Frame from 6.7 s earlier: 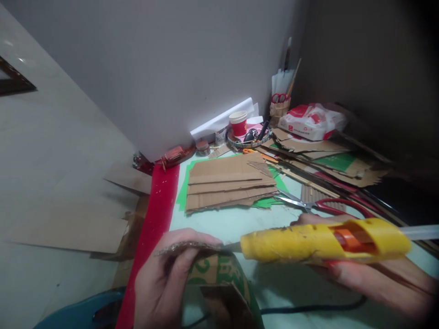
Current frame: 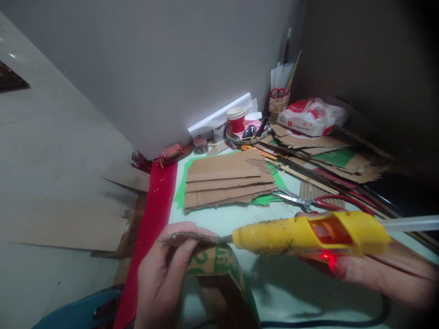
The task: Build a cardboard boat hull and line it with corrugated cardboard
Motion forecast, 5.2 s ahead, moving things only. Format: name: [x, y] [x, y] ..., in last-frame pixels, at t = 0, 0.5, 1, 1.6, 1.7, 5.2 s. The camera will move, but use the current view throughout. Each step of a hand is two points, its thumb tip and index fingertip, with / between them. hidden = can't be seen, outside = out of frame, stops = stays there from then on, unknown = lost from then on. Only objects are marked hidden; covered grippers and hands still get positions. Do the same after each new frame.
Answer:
yellow hot glue gun: hidden [286, 204] [263, 217] stops
cardboard boat hull: [219, 285] [210, 264] [209, 264] [221, 270] [222, 269] [253, 319]
left hand: [190, 231]/[205, 235] [183, 220]/[183, 215] [180, 217]/[181, 212] [197, 226]/[211, 219] [196, 227]/[213, 220] unknown

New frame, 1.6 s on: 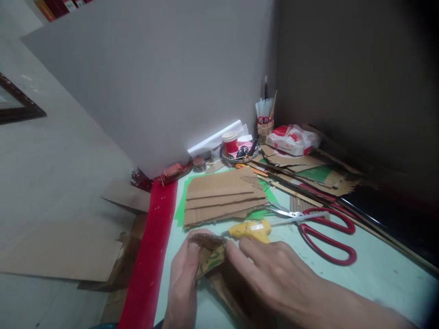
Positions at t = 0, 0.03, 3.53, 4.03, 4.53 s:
cardboard boat hull: [219, 279] [220, 278] [245, 313] [243, 322] [249, 322]
right hand: [252, 257]/[227, 247] [253, 258]/[228, 247] [272, 312]/[240, 290] [255, 297]/[231, 277] [259, 299]/[248, 299]

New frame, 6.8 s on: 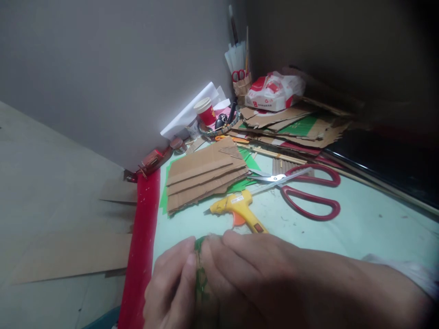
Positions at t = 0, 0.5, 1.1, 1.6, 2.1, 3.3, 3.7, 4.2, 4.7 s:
cardboard boat hull: [204, 297] [206, 304] [208, 288] [220, 259] [216, 260] [216, 262] [218, 258] [211, 254] [218, 257]
right hand: [212, 279]/[209, 280] [214, 294]/[211, 276] [230, 256]/[213, 246] [235, 229]/[222, 228] [235, 228]/[214, 217] [236, 252]/[211, 225] [234, 233]/[209, 215] [232, 236]/[213, 237] [236, 244]/[210, 232]

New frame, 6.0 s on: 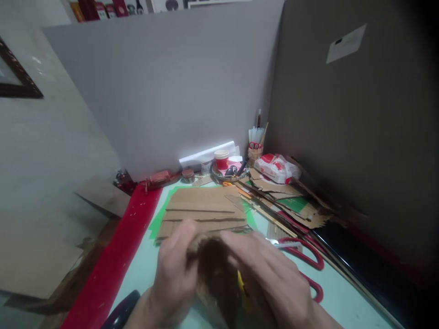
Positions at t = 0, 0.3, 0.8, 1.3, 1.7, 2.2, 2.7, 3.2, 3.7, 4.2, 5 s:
cardboard boat hull: [218, 279] [208, 270] [197, 275] [202, 279] [212, 279] [204, 271] [206, 266] [202, 257] [196, 260] [208, 247] [215, 249]
left hand: [207, 240]/[212, 244] [189, 208]/[197, 203] [196, 212]/[204, 206] [197, 220]/[205, 223] [197, 219]/[202, 213] [191, 214]/[196, 203] [206, 225]/[199, 210] [194, 211]/[191, 199] [186, 208]/[187, 208] [158, 189]/[156, 181] [187, 208]/[173, 225]
right hand: [242, 265]/[228, 242] [238, 232]/[240, 250] [235, 234]/[238, 262] [237, 237]/[245, 266] [239, 235]/[266, 266] [228, 237]/[217, 225] [216, 255]/[206, 237] [216, 290]/[212, 242] unknown

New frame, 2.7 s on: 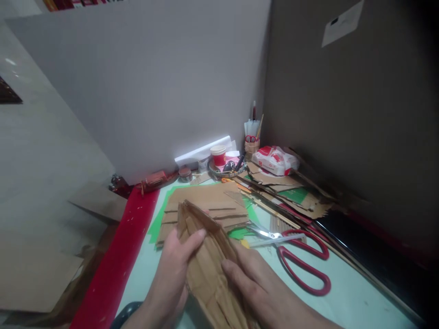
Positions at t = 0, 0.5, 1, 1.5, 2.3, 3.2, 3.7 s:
cardboard boat hull: [211, 270] [206, 261] [200, 265] [212, 249] [219, 251] [216, 246] [232, 278]
left hand: [207, 226]/[200, 210] [194, 212]/[189, 200] [185, 210]/[186, 210] [153, 192]/[151, 184] [186, 209]/[173, 229] [190, 209]/[197, 210] [224, 243]/[230, 235]
right hand: [220, 256]/[209, 238] [223, 295]/[215, 242] unknown

